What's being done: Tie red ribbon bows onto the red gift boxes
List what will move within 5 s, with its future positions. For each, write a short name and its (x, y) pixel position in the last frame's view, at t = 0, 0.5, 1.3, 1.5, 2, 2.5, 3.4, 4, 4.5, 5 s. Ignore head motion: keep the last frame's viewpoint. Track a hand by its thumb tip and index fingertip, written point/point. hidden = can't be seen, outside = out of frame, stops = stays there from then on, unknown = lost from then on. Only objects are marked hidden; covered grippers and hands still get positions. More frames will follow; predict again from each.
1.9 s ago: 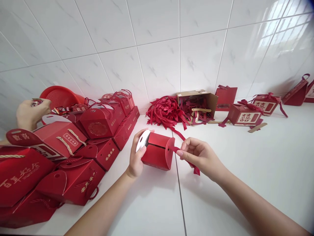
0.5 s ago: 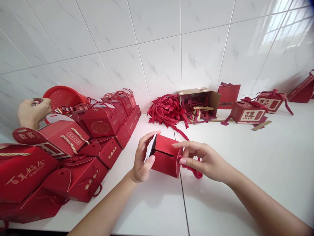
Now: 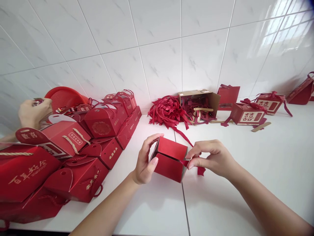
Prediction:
red gift box with petal flaps: (169, 159) (169, 162) (164, 155) (171, 158) (211, 164) (249, 195) (253, 196) (248, 191) (252, 190) (257, 197)
red satin ribbon: (191, 161) (196, 164) (197, 148) (225, 123) (303, 164) (268, 193) (255, 192) (200, 163) (210, 160) (212, 163)
left hand: (157, 158)/(160, 136) (158, 156)/(162, 138) (154, 146)/(155, 132) (160, 143)/(161, 132) (196, 146)/(193, 130) (224, 170)/(213, 144) (204, 151)/(205, 158) (205, 148)/(202, 153) (208, 153)/(199, 166) (204, 159)/(189, 159)
right hand: (187, 167)/(188, 162) (188, 167)/(188, 164) (219, 149)/(219, 140) (259, 85)/(263, 83) (266, 126)/(247, 122) (226, 159)/(223, 156) (226, 155)/(226, 154) (245, 163)/(273, 172) (236, 153)/(252, 160) (258, 165)/(260, 164)

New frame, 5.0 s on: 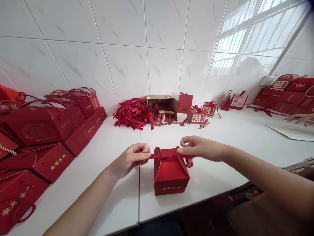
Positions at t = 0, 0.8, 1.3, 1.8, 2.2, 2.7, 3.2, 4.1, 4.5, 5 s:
red gift box with petal flaps: (171, 172) (170, 173) (169, 173) (167, 163) (169, 163) (166, 163) stops
red satin ribbon: (156, 157) (153, 155) (158, 162) (155, 149) (155, 151) (149, 140) (147, 132) (150, 108) (166, 101) (167, 121)
left hand: (151, 155)/(140, 157) (149, 152)/(133, 155) (153, 163)/(138, 162) (146, 143)/(142, 146) (145, 172)/(154, 166) (133, 133)/(135, 131) (128, 116)/(130, 113) (151, 92)/(158, 93) (168, 104)/(165, 90) (165, 109)/(166, 100)
right hand: (180, 152)/(186, 152) (190, 155)/(199, 159) (192, 160)/(198, 163) (189, 150)/(190, 149) (194, 178)/(194, 178) (185, 130)/(182, 130) (201, 114)/(201, 116) (186, 88)/(182, 97) (174, 106)/(171, 104) (182, 113)/(173, 117)

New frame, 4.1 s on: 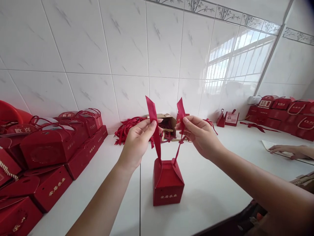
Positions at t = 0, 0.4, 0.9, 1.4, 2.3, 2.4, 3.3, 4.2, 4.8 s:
red gift box with petal flaps: (167, 184) (167, 184) (167, 184) (167, 184) (181, 186) (184, 183) (181, 185) (180, 187) (190, 179)
red satin ribbon: (156, 134) (169, 128) (170, 145) (167, 143) (173, 167) (176, 164) (175, 167) (174, 173) (179, 162)
left hand: (158, 122)/(163, 122) (172, 132)/(168, 119) (168, 135)/(169, 126) (169, 135)/(170, 128) (168, 174)/(160, 166) (172, 174)/(163, 165) (167, 172)/(163, 165) (157, 179)/(156, 182) (176, 164)/(177, 161)
right hand: (185, 119)/(182, 124) (176, 133)/(174, 131) (183, 139)/(176, 142) (180, 141)/(170, 142) (181, 168)/(174, 160) (181, 170)/(175, 159) (183, 175)/(177, 163) (195, 178)/(206, 179) (184, 158)/(193, 168)

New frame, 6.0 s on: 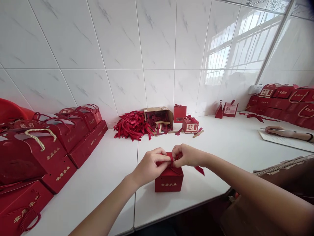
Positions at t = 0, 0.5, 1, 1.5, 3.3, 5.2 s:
red gift box with petal flaps: (169, 176) (166, 176) (160, 173) (162, 171) (190, 127) (190, 127)
red satin ribbon: (171, 161) (162, 165) (161, 157) (163, 157) (193, 118) (193, 118)
red gift box with gold rope handles: (30, 154) (30, 154) (30, 154) (30, 154) (81, 141) (165, 159)
red arched gift box with red cords: (63, 134) (63, 134) (63, 134) (63, 134) (95, 121) (163, 138)
dark red gift box with gold emblem: (78, 125) (78, 125) (78, 125) (78, 125) hidden (66, 131)
left hand: (168, 161)/(174, 166) (160, 162)/(158, 168) (152, 158)/(146, 161) (152, 156)/(150, 151) (101, 118)/(100, 117) (74, 120)/(74, 119)
right hand: (176, 167)/(176, 165) (176, 159)/(179, 159) (178, 165)/(184, 163) (177, 172)/(171, 153) (187, 174)/(181, 165) (189, 168)/(180, 153)

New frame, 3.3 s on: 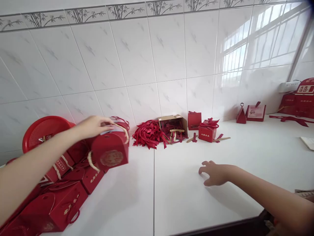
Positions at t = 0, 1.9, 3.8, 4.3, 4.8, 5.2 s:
red gift box with gold rope handles: (110, 149) (182, 168) stops
red arched gift box with red cords: (119, 132) (178, 144) stops
dark red gift box with gold emblem: hidden (97, 139) (132, 163) stops
dark red gift box with red cords: hidden (103, 127) (141, 143) stops
pinkish gift box with cord handles: (114, 129) (114, 129) (99, 133) (102, 129) (124, 114) (150, 154)
pinkish gift box with cord handles: (119, 125) (119, 125) (112, 128) (114, 126) (137, 114) (155, 134)
left hand: (124, 129)/(123, 128) (102, 130)/(102, 129) (103, 125)/(102, 124) (111, 123)/(108, 122) (121, 106)/(120, 105) (142, 140)/(144, 139)
right hand: (207, 186)/(199, 176) (209, 179)/(197, 162) unknown

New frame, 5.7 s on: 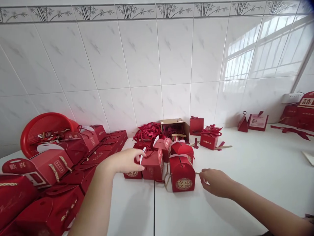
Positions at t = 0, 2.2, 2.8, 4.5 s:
pinkish gift box with cord handles: (153, 165) (161, 167) stops
red satin ribbon: hidden (126, 138) (189, 218) (213, 185)
left hand: (142, 162)/(145, 154) (124, 134)/(127, 133) (184, 200)/(183, 193) unknown
right hand: (206, 182)/(205, 186) (207, 192)/(210, 192) (179, 198)/(184, 220) (209, 159)/(203, 152)

